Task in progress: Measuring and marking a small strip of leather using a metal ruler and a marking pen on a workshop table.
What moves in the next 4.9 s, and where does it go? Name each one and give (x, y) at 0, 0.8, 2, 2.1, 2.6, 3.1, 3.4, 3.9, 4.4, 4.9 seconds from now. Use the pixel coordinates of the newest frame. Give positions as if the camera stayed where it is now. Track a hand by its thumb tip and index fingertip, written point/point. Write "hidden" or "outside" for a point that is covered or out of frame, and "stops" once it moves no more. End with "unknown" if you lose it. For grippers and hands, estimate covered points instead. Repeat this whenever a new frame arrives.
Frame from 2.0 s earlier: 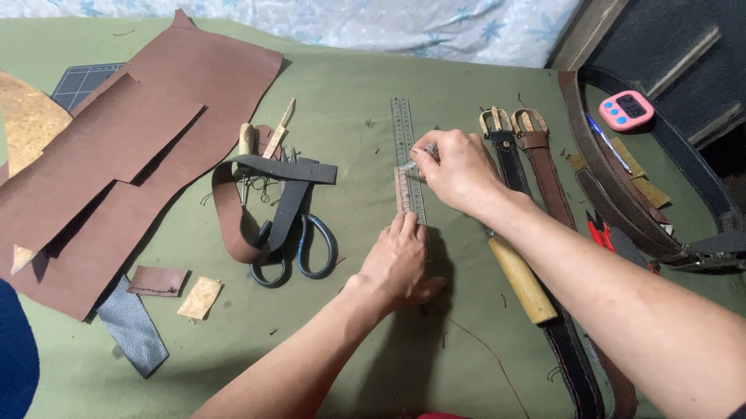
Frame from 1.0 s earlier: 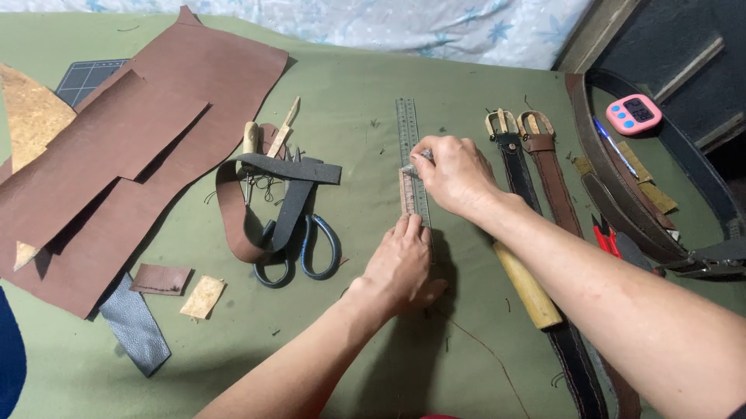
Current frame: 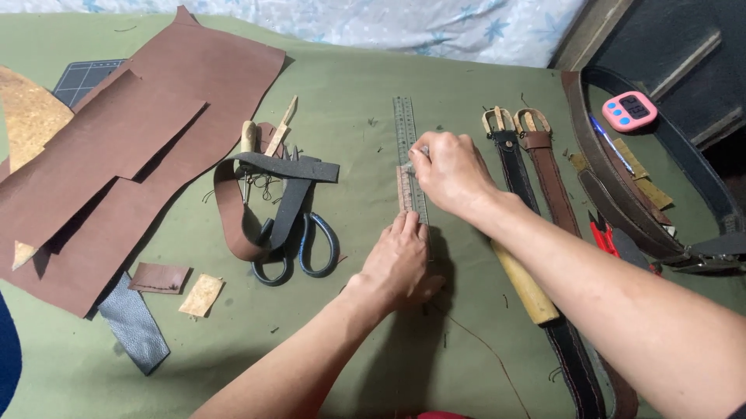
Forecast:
silver marking pen: (421, 156) (410, 177) (410, 159) (409, 158) (417, 187) (423, 193) (426, 177) (429, 187) (431, 196) (420, 192)
right hand: (419, 150)/(417, 155) (412, 165)/(411, 171) (408, 149)/(410, 164) (412, 144)/(411, 157) (416, 172)/(415, 185) (421, 185)/(418, 199) (423, 167)/(420, 176) (425, 177)/(417, 191) (425, 195)/(419, 207) (423, 217)/(411, 201)

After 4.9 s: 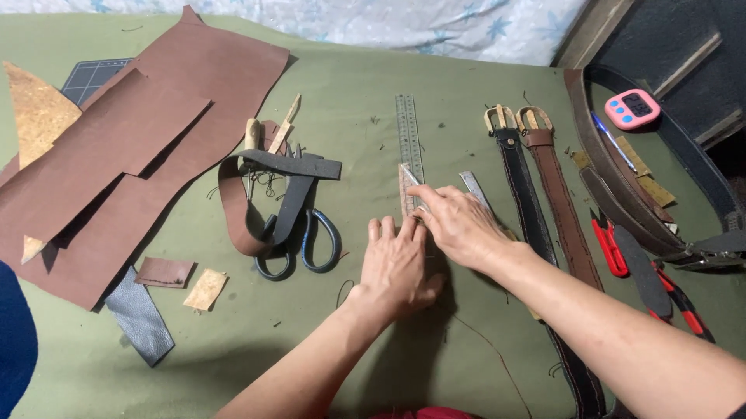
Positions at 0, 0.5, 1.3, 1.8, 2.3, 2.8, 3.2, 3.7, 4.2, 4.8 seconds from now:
silver marking pen: (421, 189) (417, 193) (418, 193) (419, 197) (440, 209) stops
left hand: (438, 284)/(419, 235) (438, 284)/(417, 235) (445, 289)/(423, 250) (454, 295)/(425, 255) (456, 299)/(425, 254) (454, 295)/(427, 247) (455, 294)/(427, 248) (453, 295)/(426, 251) stops
right hand: (424, 213)/(412, 197) (420, 217)/(411, 208) (417, 216)/(405, 205) (419, 208)/(403, 195) (430, 207)/(423, 207) (430, 201)/(424, 203) (427, 206)/(423, 214) (427, 199)/(423, 208) (427, 200)/(424, 212) (423, 201)/(425, 222)

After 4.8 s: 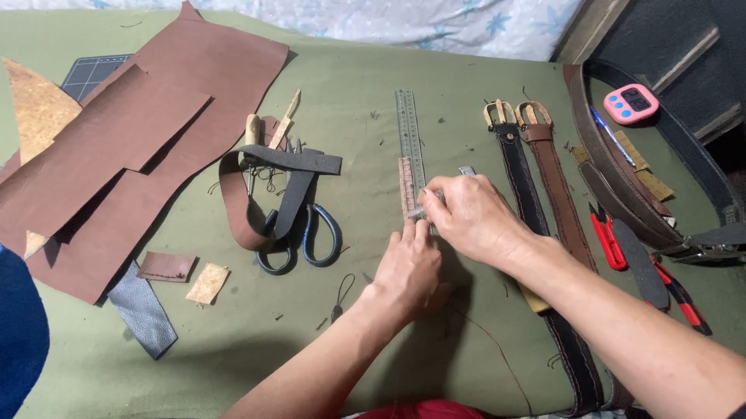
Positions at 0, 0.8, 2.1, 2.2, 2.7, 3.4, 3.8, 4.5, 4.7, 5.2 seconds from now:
silver marking pen: (436, 200) (426, 155) (427, 184) (424, 193) (425, 198) (424, 198) (424, 198) (451, 198) (451, 203) (439, 199)
left hand: (450, 293)/(426, 243) (447, 292)/(425, 247) (447, 290)/(426, 246) (448, 288)/(428, 244) (447, 307)/(423, 257) (457, 299)/(423, 257) (455, 308)/(427, 248) (449, 305)/(423, 248) stops
right hand: (423, 194)/(425, 215) (420, 152)/(415, 152) (426, 188)/(410, 176) (428, 200)/(411, 187) (423, 216)/(410, 202) (421, 217)/(410, 205) (426, 219)/(411, 208) (438, 190)/(430, 195) (436, 195)/(434, 208) (426, 195)/(426, 211)

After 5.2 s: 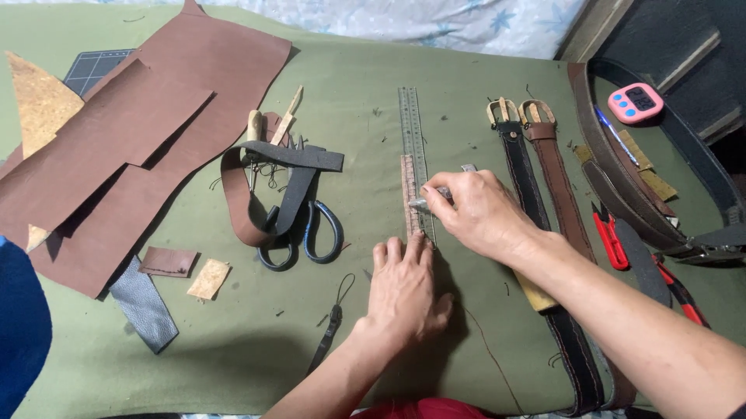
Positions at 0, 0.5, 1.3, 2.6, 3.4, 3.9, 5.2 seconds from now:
silver marking pen: (441, 196) (441, 214) (439, 211) (431, 221) (424, 228) (433, 219) (439, 212)
right hand: (428, 192)/(428, 208) (431, 207)/(437, 235) (429, 201)/(435, 234) (420, 209)/(434, 241) (416, 209)/(432, 242) (426, 206)/(434, 239) (431, 206)/(436, 230)

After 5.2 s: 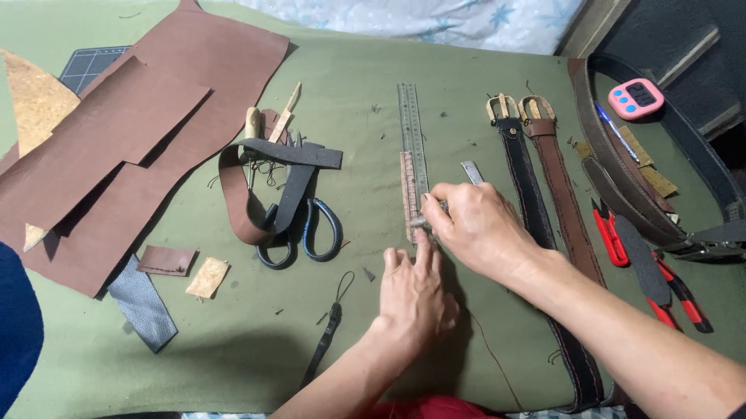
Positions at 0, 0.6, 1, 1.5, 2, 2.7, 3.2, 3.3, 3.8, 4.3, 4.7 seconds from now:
silver marking pen: (438, 209) (432, 169) (449, 188) (464, 189) (451, 191) (480, 177) (481, 187) stops
small tan leather strip: (409, 197) (409, 197) (409, 197) (409, 197) (409, 197) (409, 197) (414, 189) (416, 189) (417, 190) (395, 154) (391, 161)
left hand: (450, 303)/(432, 249) (452, 298)/(430, 244) (451, 299)/(429, 245) (390, 249)/(382, 226) (392, 250)/(383, 228) (389, 252)/(382, 228) (420, 224)/(388, 214) (418, 226)/(387, 212) (401, 223)/(399, 226) (402, 195)/(395, 178) (398, 208)/(390, 189)
right hand: (430, 204)/(436, 228) (423, 159)/(432, 183) (438, 183)/(428, 190) (413, 226)/(446, 230) (408, 236)/(445, 227) (441, 227)/(467, 217) (436, 233)/(472, 216) stops

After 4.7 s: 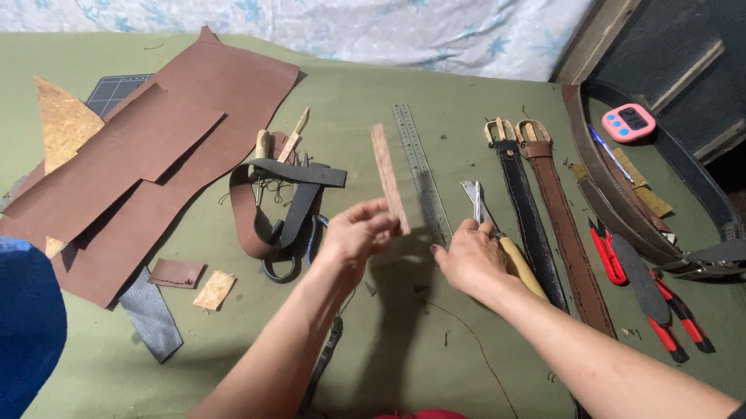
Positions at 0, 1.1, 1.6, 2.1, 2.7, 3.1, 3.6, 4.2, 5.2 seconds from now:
silver marking pen: (478, 204) (605, 167) (673, 217) (703, 214) (684, 249) (665, 205) stops
metal ruler: (422, 173) (553, 117) (606, 170) (631, 164) (633, 198) (630, 189) stops
small tan leather strip: (389, 178) (390, 223) stops
left hand: (397, 223)/(390, 206) (389, 259)/(393, 250) (390, 260)/(391, 251) (389, 264)/(392, 253) (387, 262)/(389, 253) (385, 261)/(389, 252) (387, 261)/(390, 252) (390, 257)/(388, 248) (348, 252)/(339, 226)
right hand: (433, 249)/(471, 233) (586, 193)/(575, 193) (644, 241)/(636, 247) (674, 234)/(677, 235) (679, 234)/(673, 240) (685, 224)/(658, 209) (683, 227)/(663, 215) (484, 252)/(475, 247) (421, 308)/(421, 270)

